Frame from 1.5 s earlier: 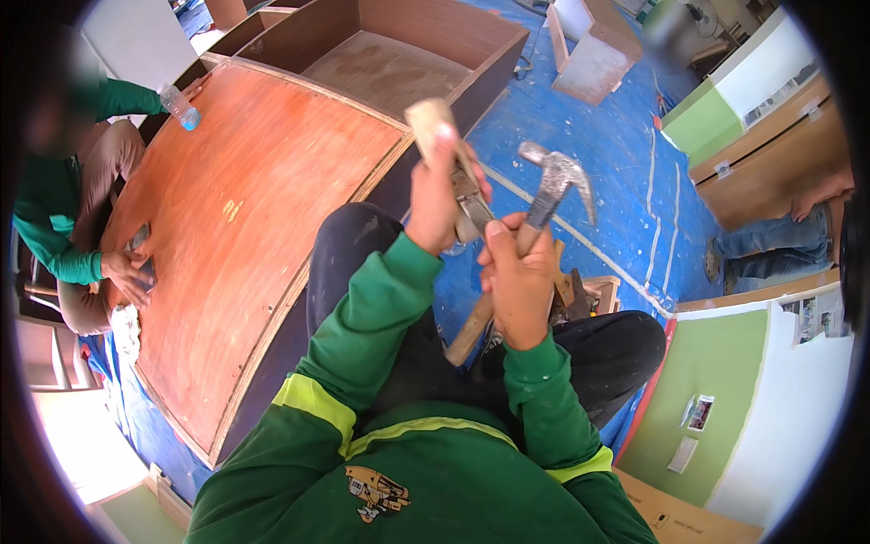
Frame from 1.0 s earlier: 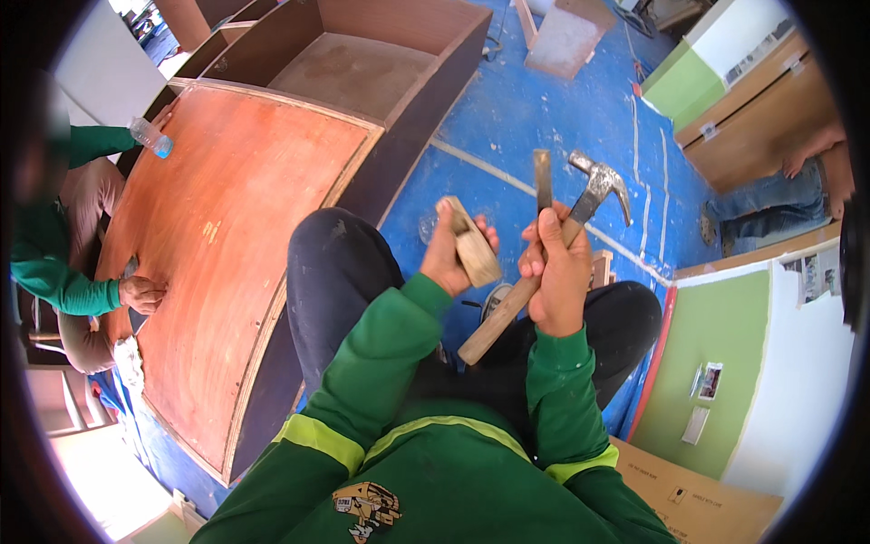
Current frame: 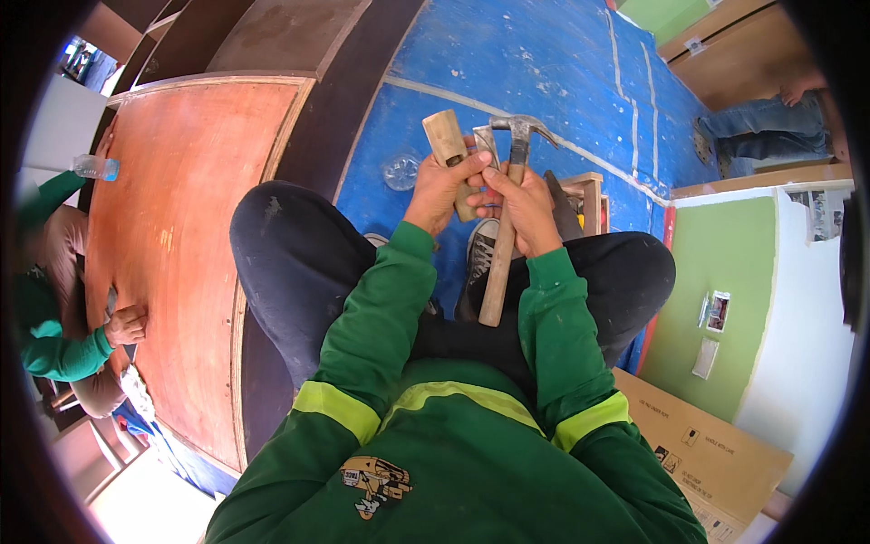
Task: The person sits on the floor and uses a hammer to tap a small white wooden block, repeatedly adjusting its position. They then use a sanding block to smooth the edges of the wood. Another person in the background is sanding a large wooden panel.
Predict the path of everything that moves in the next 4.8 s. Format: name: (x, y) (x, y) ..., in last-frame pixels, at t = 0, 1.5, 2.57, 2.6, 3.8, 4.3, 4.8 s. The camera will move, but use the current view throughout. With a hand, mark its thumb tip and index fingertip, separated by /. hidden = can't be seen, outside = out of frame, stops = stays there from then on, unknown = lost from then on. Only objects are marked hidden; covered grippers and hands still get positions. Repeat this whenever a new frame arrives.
small wooden hand plane: (453, 163) (431, 144) (441, 152) (440, 152) hidden (440, 231) (440, 250)
claw hammer with wooden handle: (508, 218) hidden hidden hidden (488, 201) stops
metal plane blade: (485, 152) (475, 138) (481, 142) (480, 143) (545, 297) (617, 272) (730, 223)
dark gray sharpening stone: hidden hidden hidden hidden (538, 263) (614, 224) (733, 155)
left hand: (484, 151)/(476, 143) (471, 137)/(460, 124) (470, 136)/(465, 128) (464, 132)/(464, 129) (438, 225)/(425, 222) (489, 217)/(482, 212) (445, 58)/(435, 45)
right hand: (490, 166)/(488, 172) (475, 162)/(473, 165) (482, 157)/(478, 165) (482, 159)/(477, 166) (541, 290)/(546, 295) (544, 291)/(542, 294) (687, 199)/(686, 195)

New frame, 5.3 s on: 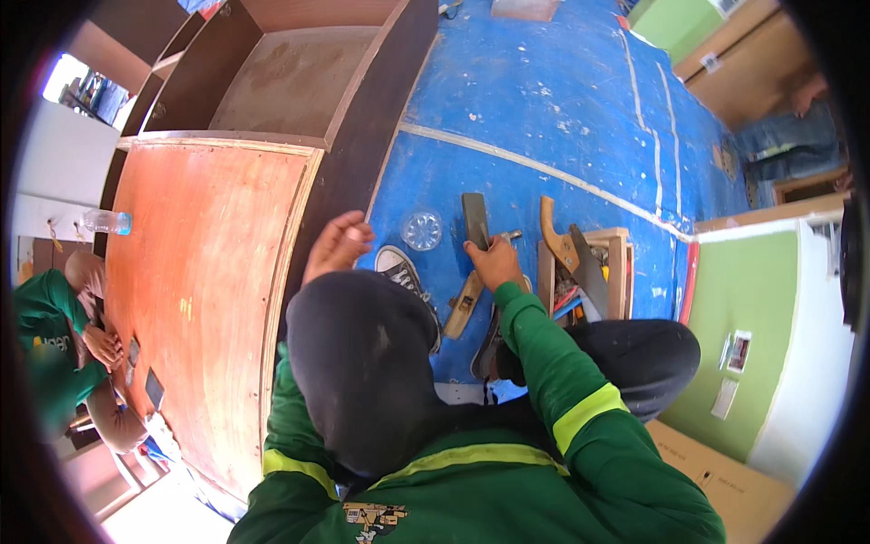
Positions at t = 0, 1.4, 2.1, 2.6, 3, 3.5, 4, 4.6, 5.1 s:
metal plane blade: hidden (465, 234) (467, 214) (466, 217) (466, 219) (466, 219) (464, 217) (464, 217) (451, 217)
dark gray sharpening stone: (476, 223) (446, 222) (438, 220) stops
clear plastic water cup: (423, 230) (392, 218) (404, 218) (417, 222) (423, 221) (425, 218) (416, 207) (394, 195) (394, 195)
left hand: (359, 236)/(359, 216) (407, 235)/(385, 196) (411, 234)/(406, 198) (417, 243)/(413, 207) (418, 241)/(414, 204) (418, 238)/(416, 202) (419, 228)/(407, 190) (405, 261)/(380, 233) (350, 127)/(353, 117)
right hand: (467, 242)/(488, 244) (442, 237)/(465, 238) (464, 213)/(467, 222) (464, 217)/(469, 225) (463, 219)/(469, 228) (464, 219)/(471, 226) (464, 221)/(465, 226) (460, 220)/(466, 212) (452, 220)/(454, 213)

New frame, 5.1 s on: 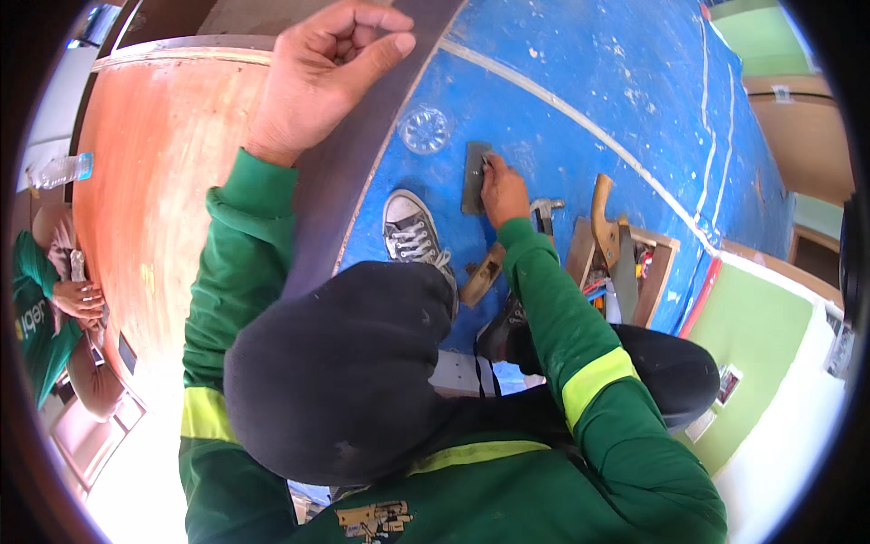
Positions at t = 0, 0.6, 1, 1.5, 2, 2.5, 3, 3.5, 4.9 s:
left hand: (399, 34)/(405, 19) (447, 57)/(437, 59) (449, 62)/(437, 57) (444, 65)/(440, 60) (442, 67)/(443, 59) (438, 63)/(441, 54) (430, 62)/(435, 51) (429, 62)/(434, 53) (428, 65)/(442, 56)

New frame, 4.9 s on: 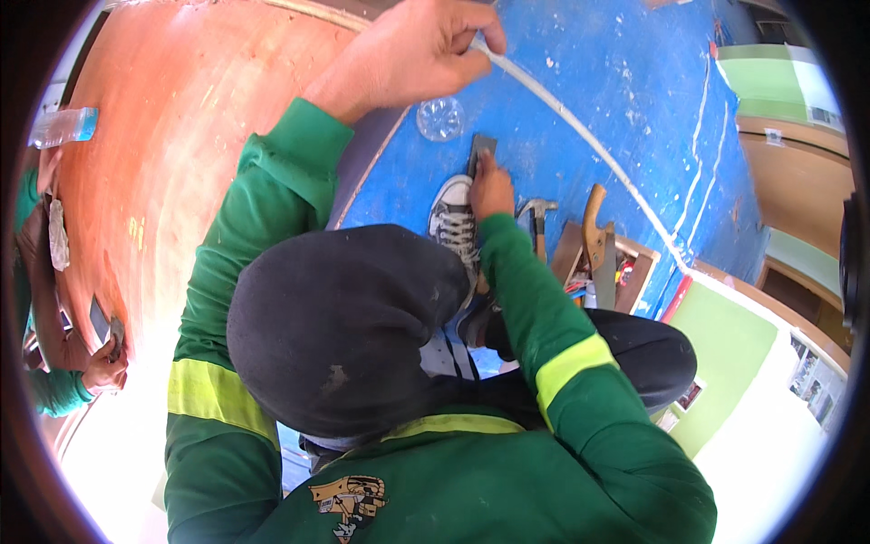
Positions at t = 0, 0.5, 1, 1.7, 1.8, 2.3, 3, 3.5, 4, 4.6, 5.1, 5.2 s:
metal plane blade: (484, 155) (486, 163) (484, 159) (489, 174) (491, 167) (493, 158) (491, 169) (491, 158) (486, 161) (485, 149) (488, 165) (487, 143)

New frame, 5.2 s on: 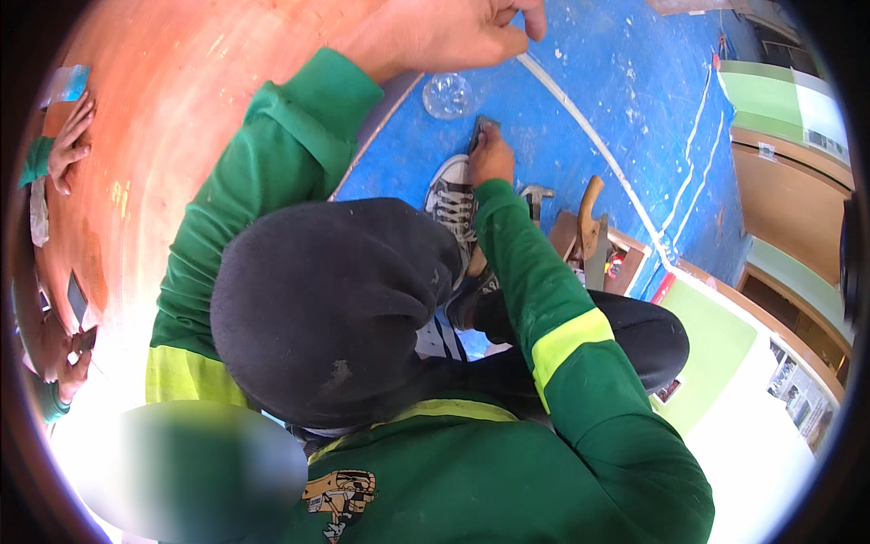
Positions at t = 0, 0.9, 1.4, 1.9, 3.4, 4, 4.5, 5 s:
metal plane blade: (488, 128) (485, 144) (485, 144) (488, 143) (480, 164) (490, 129) (485, 146) (485, 146)
right hand: (482, 142)/(483, 136) (482, 151)/(484, 144) (483, 153)/(483, 146) (484, 153)/(485, 148) (480, 167)/(480, 165) (484, 144)/(485, 135) (483, 152)/(483, 143) (483, 152)/(485, 143)

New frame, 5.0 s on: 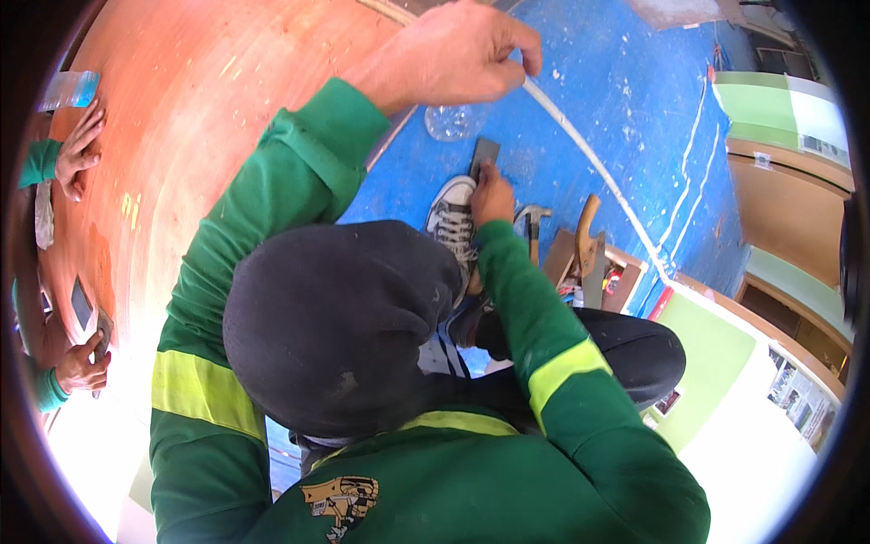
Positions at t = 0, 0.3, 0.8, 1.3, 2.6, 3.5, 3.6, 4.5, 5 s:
metal plane blade: (485, 165) (488, 152) (485, 163) (485, 160) (521, 93) (541, 109) (545, 105) (528, 139) (524, 144)
left hand: (515, 63)/(527, 62) (519, 62)/(529, 60) (517, 69)/(527, 66) (510, 69)/(526, 69) (542, 91)/(505, 82) (547, 101)/(531, 101) (550, 98)/(535, 100) (546, 145)/(520, 118) (551, 104)/(540, 89)
right hand: (483, 171)/(485, 162) (485, 165)/(485, 159) (483, 168)/(484, 160) (484, 165)/(484, 160) (520, 107)/(514, 104) (540, 124)/(530, 121) (543, 118)/(533, 115) (556, 130)/(501, 144) (546, 134)/(511, 138)

